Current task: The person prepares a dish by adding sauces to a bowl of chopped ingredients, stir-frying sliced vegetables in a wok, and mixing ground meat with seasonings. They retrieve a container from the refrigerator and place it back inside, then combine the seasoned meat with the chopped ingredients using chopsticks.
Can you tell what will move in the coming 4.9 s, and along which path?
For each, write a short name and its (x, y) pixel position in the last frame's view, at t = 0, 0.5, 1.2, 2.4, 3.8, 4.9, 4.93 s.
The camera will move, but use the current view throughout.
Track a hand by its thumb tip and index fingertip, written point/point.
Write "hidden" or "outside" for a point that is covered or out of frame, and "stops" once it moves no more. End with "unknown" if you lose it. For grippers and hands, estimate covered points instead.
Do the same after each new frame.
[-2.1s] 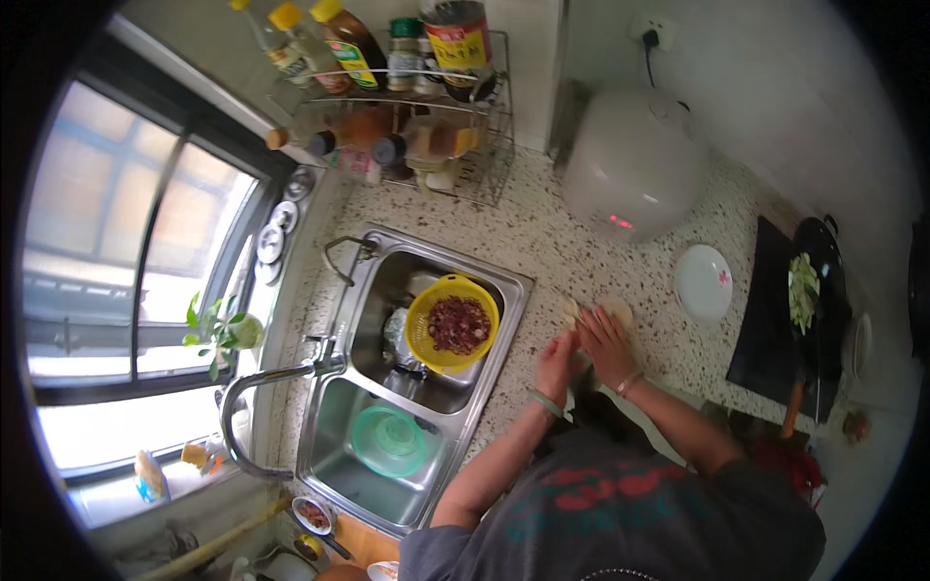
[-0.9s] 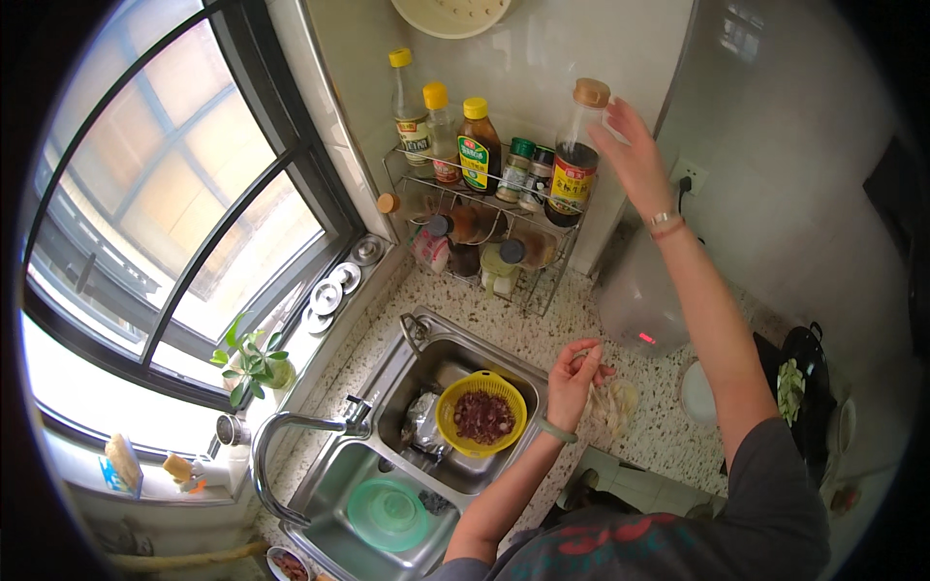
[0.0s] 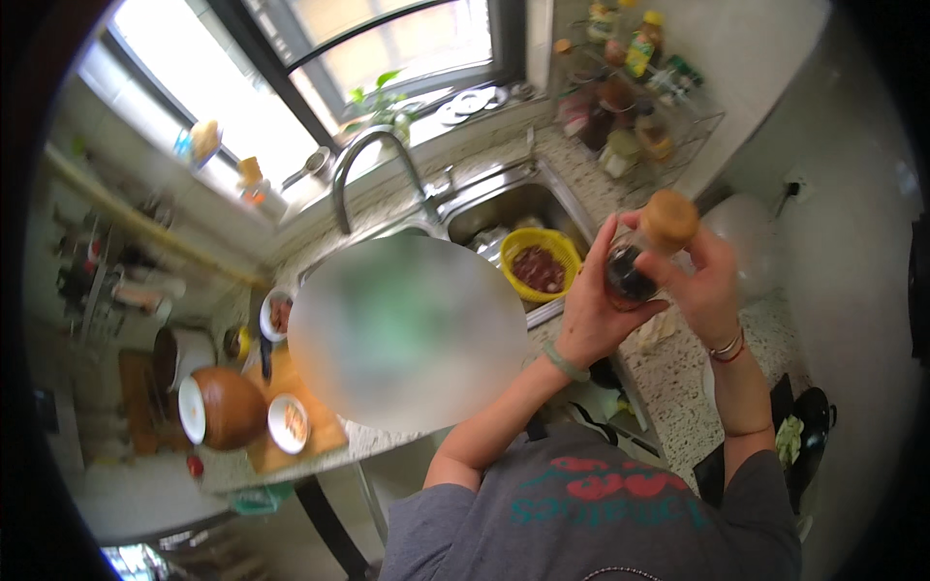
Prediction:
dark soy sauce bottle with tan cap: (639, 261) (419, 409) (329, 473) (329, 476) (331, 475) (562, 320) (580, 312)
left hand: (665, 309)/(611, 216) (441, 416)/(386, 400) (346, 482)/(315, 468) (337, 489)/(321, 474) (341, 488)/(324, 474) (582, 371)/(559, 289) (595, 361)/(572, 273)
right hand: (638, 259)/(644, 219) (382, 405)/(400, 385) (289, 442)/(298, 444) (298, 429)/(307, 439) (294, 429)/(304, 440) (550, 341)/(569, 291) (572, 323)/(592, 275)

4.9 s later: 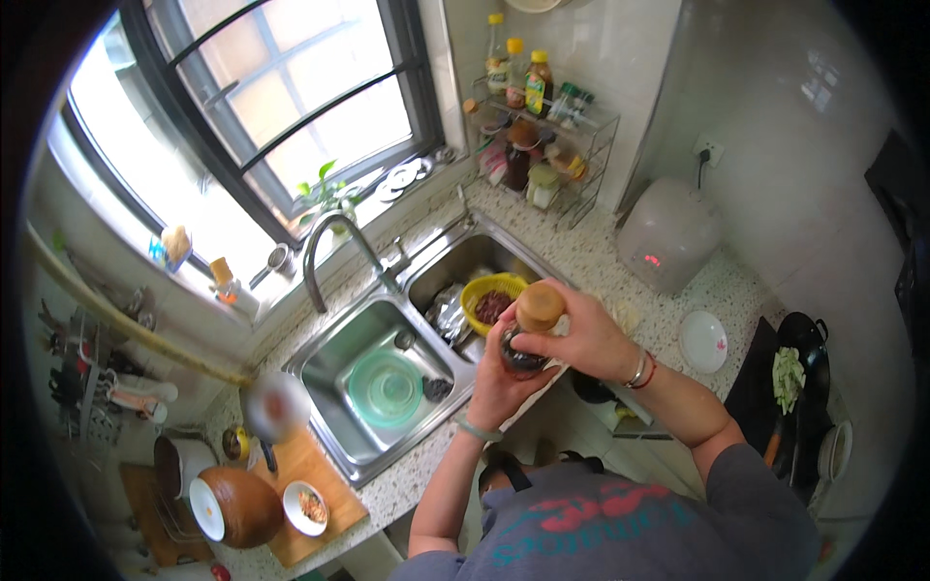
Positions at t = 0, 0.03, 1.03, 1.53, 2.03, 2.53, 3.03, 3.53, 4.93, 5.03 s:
dark soy sauce bottle with tan cap: (529, 336) (542, 323) (600, 99) stops
clear bottle with yellow cap and orange label: (516, 76) (516, 76) (516, 76) (516, 76) (505, 42) (494, 216) (442, 407) (378, 488) (356, 481) (357, 482)
left hand: (560, 371)/(517, 308) (568, 358)/(524, 291) (509, 173)/(501, 169) (493, 146)/(485, 140) (484, 117)/(468, 106) (503, 235)/(482, 212) (432, 418)/(416, 410) (369, 503)/(355, 499) (330, 488)/(337, 478) (330, 489)/(338, 478)
right hand: (519, 343)/(522, 301) (533, 323)/(537, 281) (611, 63)/(621, 63) (534, 43)/(547, 27) (504, 30)/(516, 19) (496, 202)/(501, 177) (442, 384)/(451, 376) (374, 475)/(374, 467) (306, 503)/(323, 496) (306, 504)/(323, 497)

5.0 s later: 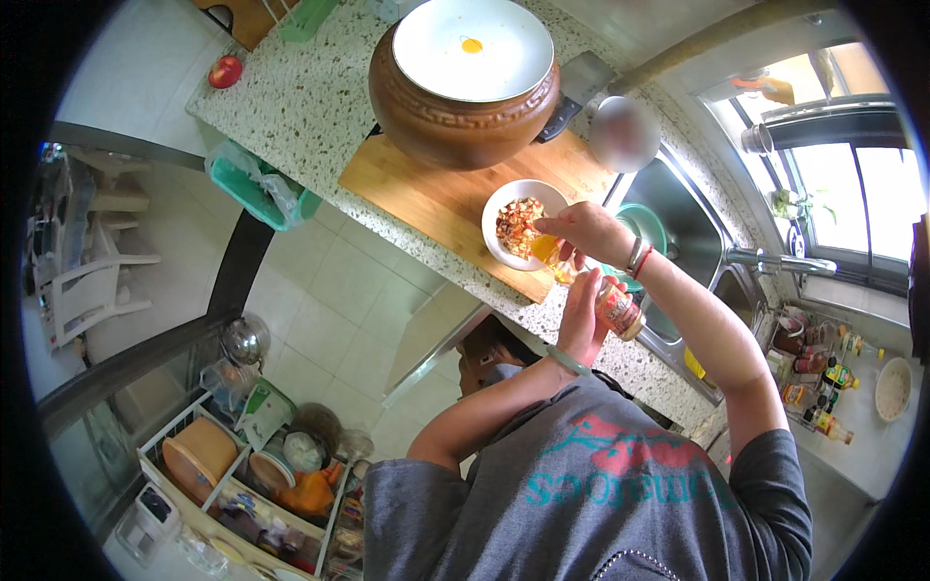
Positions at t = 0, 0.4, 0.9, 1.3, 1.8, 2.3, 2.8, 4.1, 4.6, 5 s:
clear bottle with yellow cap and orange label: (606, 299) (587, 297) (578, 283) (672, 368) (814, 419) (865, 375) (850, 364) (854, 362) (840, 362) (845, 359)
left hand: (593, 270)/(604, 273) (596, 271)/(590, 270) (580, 299)/(568, 279) (656, 376)/(668, 350) (802, 414)/(815, 390) (809, 347)/(808, 341) (782, 349)/(791, 329) (822, 345)/(823, 315) (829, 346)/(833, 321) (841, 347)/(848, 321)
right hand: (539, 224)/(553, 243) (576, 204)/(570, 213) (623, 278)/(626, 262) (703, 384)/(720, 369) (830, 434)/(839, 430) (878, 383)/(881, 387) (867, 365)/(872, 370) (862, 370)/(863, 370) (858, 373)/(861, 373) (862, 358)/(865, 363)

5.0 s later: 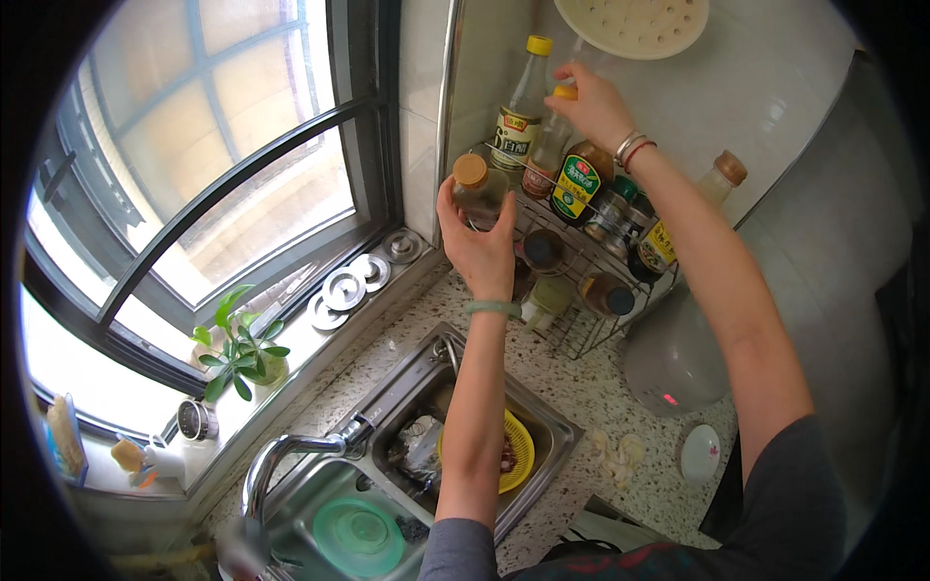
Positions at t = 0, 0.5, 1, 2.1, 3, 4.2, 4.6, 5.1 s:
clear spice bottle with tan cap: (478, 193) (533, 316) outside outside (601, 424) (587, 377) (612, 393) (612, 393)
metal slotted spatula: hidden hidden hidden hidden (794, 547) (788, 504) (804, 496) (800, 490)
left hand: (511, 195)/(455, 176) (563, 313)/(483, 265) outside outside (615, 424)/(583, 399) (583, 379)/(558, 340) (635, 465)/(628, 452) (750, 538)/(739, 537)
right hand: (549, 99)/(561, 86) (606, 205)/(580, 188) outside outside (702, 520)/(688, 518) (772, 531)/(786, 524) (791, 530)/(794, 527) (791, 502)/(792, 501)

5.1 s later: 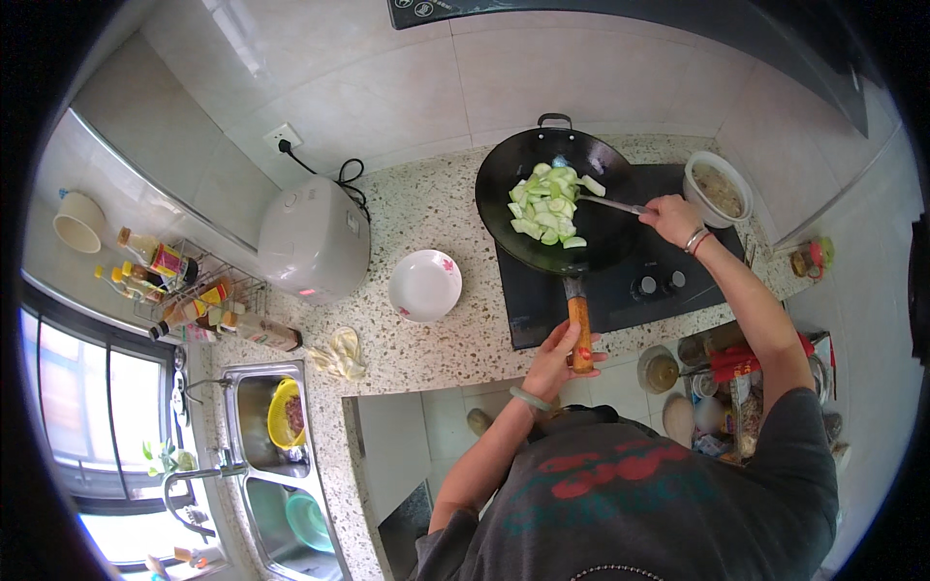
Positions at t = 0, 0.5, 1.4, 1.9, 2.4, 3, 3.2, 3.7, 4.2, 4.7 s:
metal slotted spatula: (610, 203) (616, 231) (597, 197) (588, 251) (606, 243) hidden hidden hidden hidden hidden
white dish with pink flowers: (426, 285) (426, 285) (426, 285) (424, 289) (430, 298) (320, 419) (273, 484) (236, 536) (242, 541) (258, 541)
chrome faucet lever: (210, 460) (210, 460) (210, 460) (210, 460) (210, 460) (210, 460) (210, 460) (220, 448) stops
left hand: (572, 323)/(580, 321) (579, 336)/(587, 333) (457, 324)/(454, 325) (428, 320)/(410, 320) (428, 337)/(410, 328) (348, 449)/(338, 437) (311, 503)/(303, 497) (277, 549)/(277, 547) (281, 554)/(283, 549) (297, 552)/(297, 548)
right hand: (643, 217)/(650, 212) (676, 235)/(686, 234) (642, 223)/(645, 214) (644, 254)/(650, 266) (644, 267)/(631, 292) (461, 298)/(460, 308) (288, 410)/(295, 411) (219, 443)/(232, 435) (219, 431)/(233, 433) (217, 430)/(227, 426)

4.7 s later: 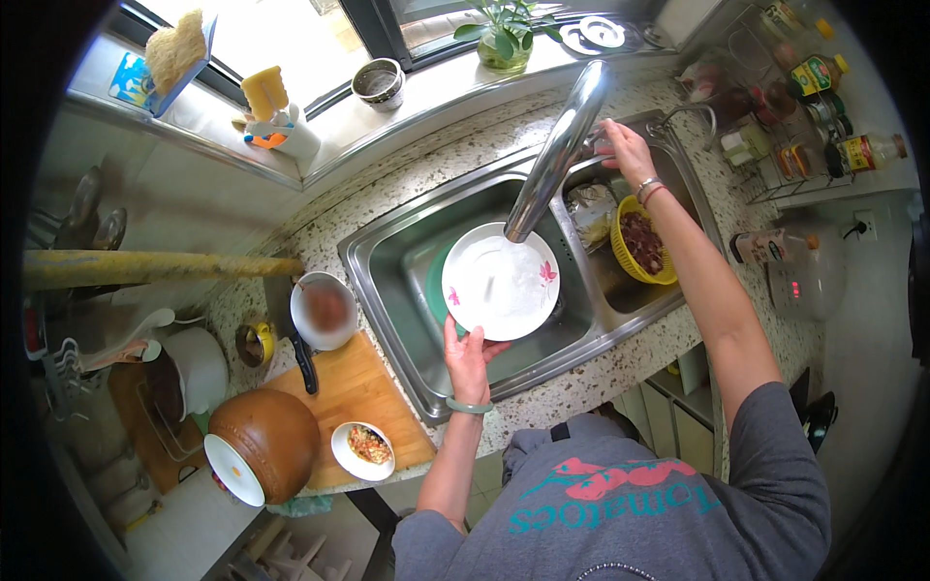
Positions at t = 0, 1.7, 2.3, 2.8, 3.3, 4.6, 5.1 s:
metal slotted spatula: hidden (803, 497) (796, 479) (802, 498) (797, 517) (804, 488) (792, 482)
white dish with pink flowers: (501, 282) (776, 375) (811, 431) (810, 423) (822, 423) (784, 381) (764, 370)
left hand: (480, 326)/(461, 303) (729, 369)/(732, 337) (802, 415)/(803, 403) (809, 408)/(811, 391) (820, 404)/(835, 395) (761, 381)/(765, 359) (742, 371)/(745, 347)
right hand: (606, 120)/(598, 126) (779, 409)/(776, 399) (761, 496)/(767, 495) (766, 516)/(771, 513) (767, 535)/(772, 530) (776, 498)/(781, 496) (758, 502)/(765, 499)

